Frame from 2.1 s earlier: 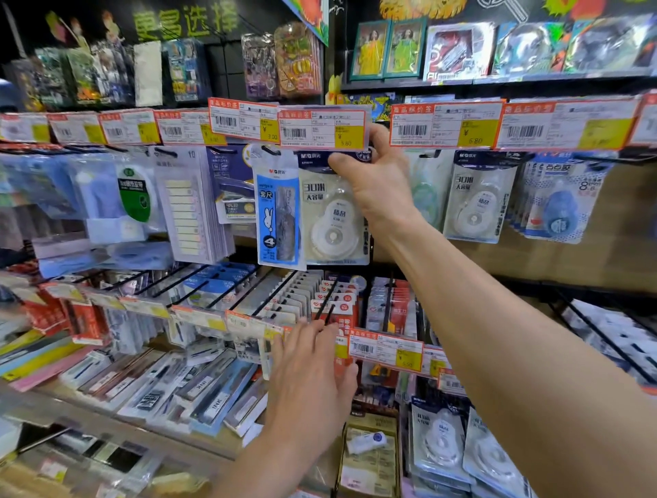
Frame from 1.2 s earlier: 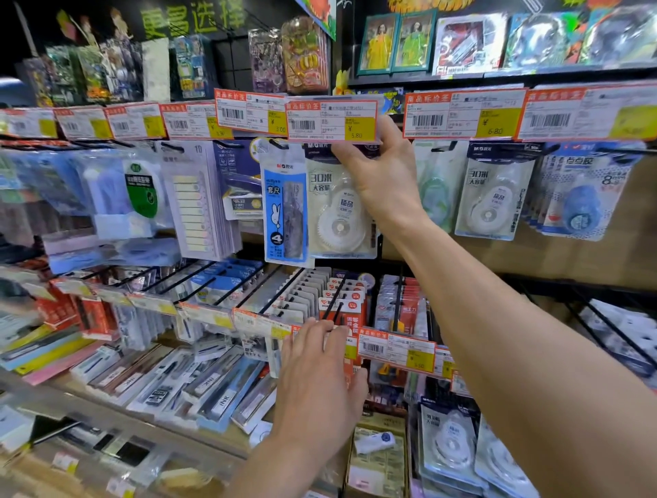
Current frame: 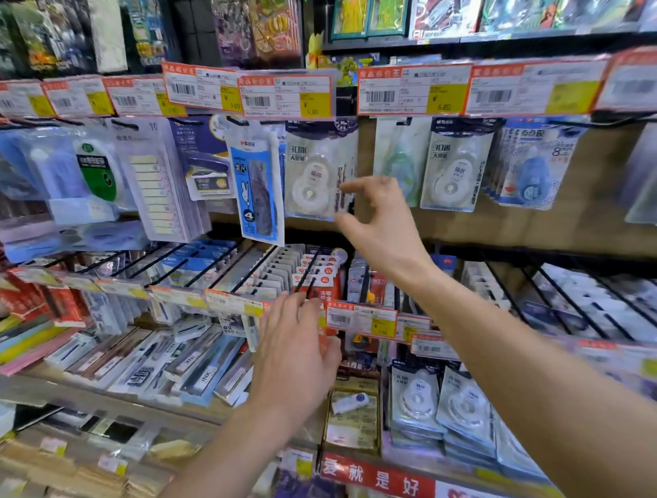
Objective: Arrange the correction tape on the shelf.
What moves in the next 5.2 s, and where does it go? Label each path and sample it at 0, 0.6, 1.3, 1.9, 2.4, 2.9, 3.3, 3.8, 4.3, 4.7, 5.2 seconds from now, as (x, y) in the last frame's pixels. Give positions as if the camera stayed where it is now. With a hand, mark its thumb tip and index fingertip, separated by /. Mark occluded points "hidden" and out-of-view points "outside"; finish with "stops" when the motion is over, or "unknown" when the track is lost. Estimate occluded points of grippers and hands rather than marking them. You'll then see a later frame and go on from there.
white correction tape pack: (516, 444) (516, 444) (516, 444) (548, 428) (584, 471) (571, 488) (567, 464) (488, 312) (347, 190) (302, 172) (303, 179)
white correction tape pack: (416, 395) (416, 395) (416, 395) (409, 391) (396, 401) (420, 441) (397, 443) (334, 367) (275, 312) (269, 305) (281, 302)
left hand: (338, 333)/(319, 294) (410, 438)/(397, 404) (435, 410)/(410, 387) (422, 407)/(390, 384) (403, 424)/(375, 387) (423, 486)/(396, 419) outside/(368, 434) (356, 428)/(304, 359) (305, 365)/(251, 315) (300, 351)/(246, 301) (308, 349)/(254, 297)
right hand: (339, 213)/(339, 190) (446, 444)/(441, 439) (502, 410)/(552, 406) (525, 422)/(563, 418) (549, 443)/(593, 453) (523, 448)/(546, 455) (496, 381)/(513, 424) (431, 259)/(429, 260) (340, 154)/(343, 147) (300, 120)/(301, 114) (317, 127)/(314, 120)

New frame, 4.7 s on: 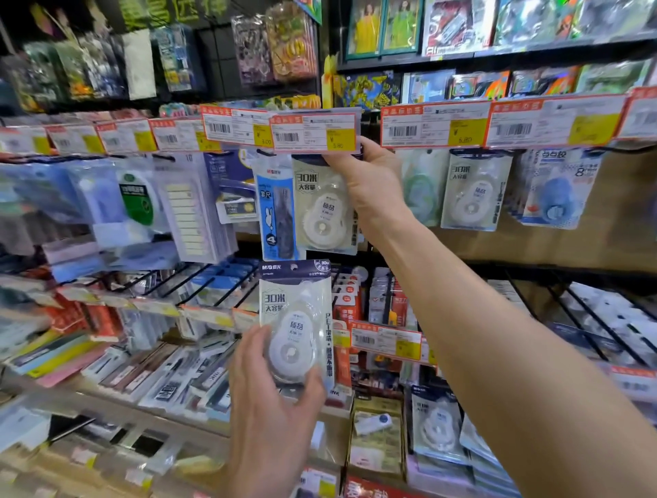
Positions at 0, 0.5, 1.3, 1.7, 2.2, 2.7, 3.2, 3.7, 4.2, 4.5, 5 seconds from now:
white correction tape pack: (326, 203) (327, 208) (336, 193) (336, 193) hidden hidden hidden hidden hidden hidden hidden
white correction tape pack: (296, 327) (308, 323) (347, 283) (353, 244) (332, 205) (324, 208) (333, 203) (333, 201) (323, 206) stops
left hand: (324, 370)/(272, 321) (332, 368)/(280, 318) (367, 327)/(316, 276) (371, 336)/(314, 291) (363, 351)/(338, 309) (364, 350)/(339, 309) (362, 352)/(340, 310) (363, 356)/(341, 319) (369, 352)/(342, 311) (411, 417)/(399, 373) (464, 464)/(438, 422)
right hand: (322, 150)/(322, 145) (337, 154)/(334, 148) (345, 237)/(348, 238) (344, 201)/(352, 197) (318, 150)/(327, 150) (315, 139)/(319, 140) (336, 140)/(349, 141) (325, 216)/(381, 179) (379, 271)/(387, 248) (433, 384)/(428, 389) (525, 463)/(525, 459)

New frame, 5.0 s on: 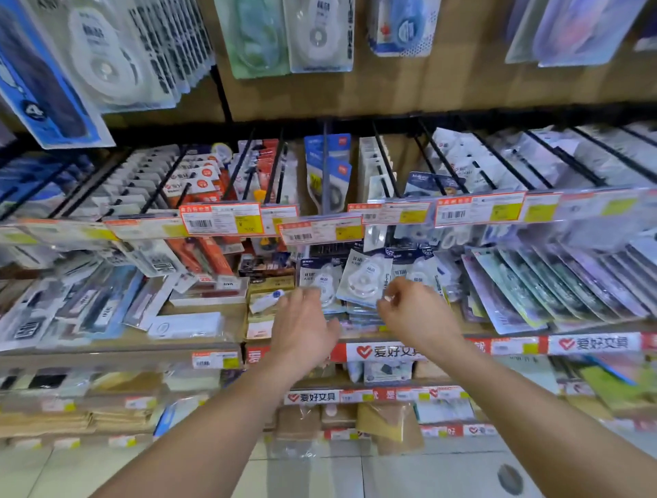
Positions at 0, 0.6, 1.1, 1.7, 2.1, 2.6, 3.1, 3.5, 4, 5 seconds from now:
white correction tape pack: (364, 278) (359, 268) (364, 273) (382, 308) (392, 334) (387, 277) (353, 136) (317, 14) (313, 19) (309, 5)
white correction tape pack: (320, 284) (321, 279) (318, 283) (300, 314) (296, 345) (274, 310) (253, 216) (243, 198) (235, 199) (274, 166)
left hand: (336, 313)/(316, 285) (353, 307)/(316, 283) (345, 311)/(304, 278) (319, 358)/(284, 298) (324, 395)/(269, 318) (313, 397)/(244, 291) (307, 286)/(205, 190) (293, 256)/(184, 173) (286, 257)/(169, 177) (316, 231)/(212, 138)
right hand: (383, 299)/(386, 296) (341, 268)/(377, 257) (346, 281)/(382, 261) (351, 327)/(408, 272) (386, 284)/(410, 286) (373, 246)/(380, 231) (349, 65)/(353, 64) outside outside outside

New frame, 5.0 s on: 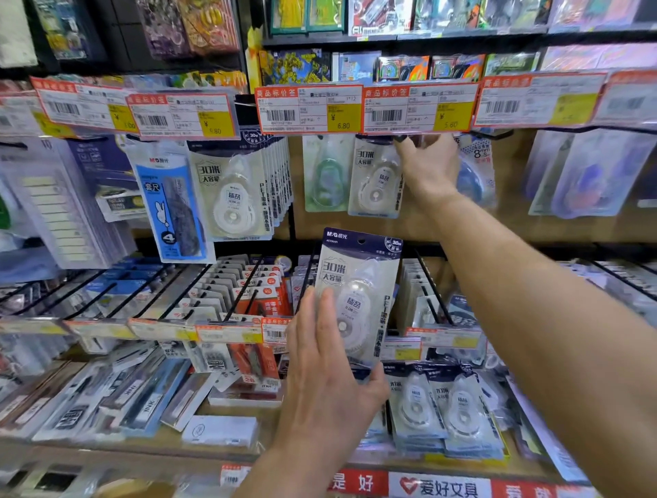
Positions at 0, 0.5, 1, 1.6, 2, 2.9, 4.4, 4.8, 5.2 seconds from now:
white correction tape pack: (355, 298) (375, 281) (397, 204) (394, 197) (396, 199) (378, 174) (372, 169) stops
white correction tape pack: (464, 411) (464, 411) (464, 411) (464, 411) (464, 411) (464, 411) (461, 399) (473, 412) (497, 464)
white correction tape pack: (415, 404) (415, 404) (415, 404) (415, 404) (415, 404) (415, 404) (416, 395) (415, 406) (424, 440)
left hand: (385, 354)/(317, 278) (414, 340)/(353, 272) (392, 357)/(358, 307) (388, 358)/(358, 310) (389, 359)/(357, 310) (388, 359)/(361, 309) (435, 412)/(399, 392) (426, 427)/(393, 395) (434, 468)/(397, 412)
right hand: (395, 131)/(411, 139) (386, 239)/(387, 236) (403, 160)/(410, 148) (412, 142)/(407, 130) (415, 140)/(413, 126) (387, 182)/(416, 163) (449, 405)/(481, 391) (461, 409)/(489, 403) (485, 426)/(497, 414)

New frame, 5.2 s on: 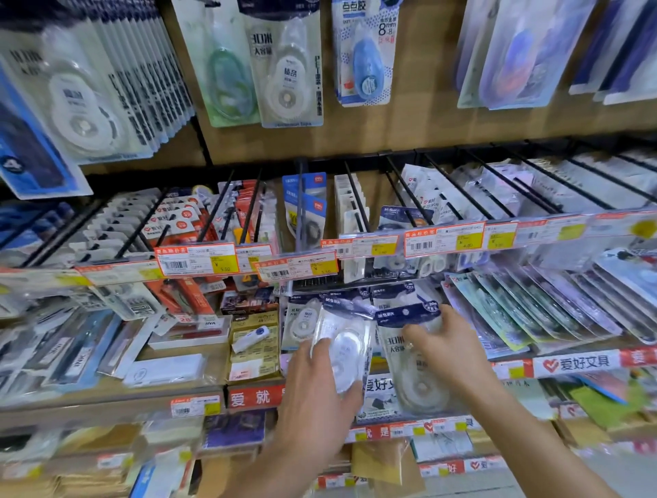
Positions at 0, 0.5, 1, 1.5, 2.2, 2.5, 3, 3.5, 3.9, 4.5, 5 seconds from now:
white correction tape pack: (416, 357) (403, 324) (319, 141) (266, 76) (283, 63) (279, 58) (279, 58) hidden hidden hidden hidden
white correction tape pack: (343, 347) (311, 382) (250, 309) (247, 267) (262, 251) (273, 234) (296, 212) (292, 86) (288, 86) (288, 65) (286, 78)
left hand: (358, 370)/(326, 327) (345, 446)/(307, 377) (288, 358)/(227, 307) (287, 310)/(226, 262) (291, 288)/(231, 238) (302, 276)/(251, 225) (323, 260)/(254, 200) (299, 258)/(260, 228) (300, 261)/(262, 235) (297, 256)/(259, 227) (313, 320)/(297, 290)
right hand: (407, 326)/(421, 315) (389, 264)/(386, 267) (311, 66)/(315, 70) outside outside (310, 7)/(338, 16) (285, 155)/(289, 148) (278, 7)/outside (293, 5)/outside (306, 17)/(332, 7) (368, 287)/(367, 289)

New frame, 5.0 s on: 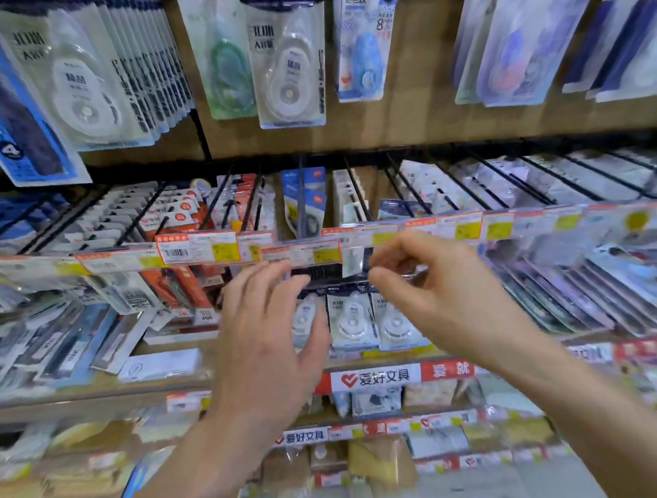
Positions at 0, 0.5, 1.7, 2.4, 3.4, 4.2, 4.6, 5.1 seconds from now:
white correction tape pack: (397, 321) (397, 321) (413, 339) (368, 283) (290, 68) (291, 64) (284, 49) (284, 49)
white correction tape pack: (351, 317) (351, 317) (351, 336) (276, 368) (220, 234) (259, 212) (283, 191) (297, 98)
left hand: (317, 308)/(302, 279) (359, 337)/(338, 316) (371, 356)/(335, 320) (322, 418)/(264, 357) (268, 273)/(206, 231) (298, 248)/(242, 203) (319, 227)/(266, 182) (307, 237)/(254, 210)
right hand: (372, 275)/(372, 277) (388, 316)/(403, 303) (402, 321)/(434, 307) (353, 254)/(369, 253) outside outside/(330, 0) (291, 131)/(290, 144) (294, 20)/(291, 14)

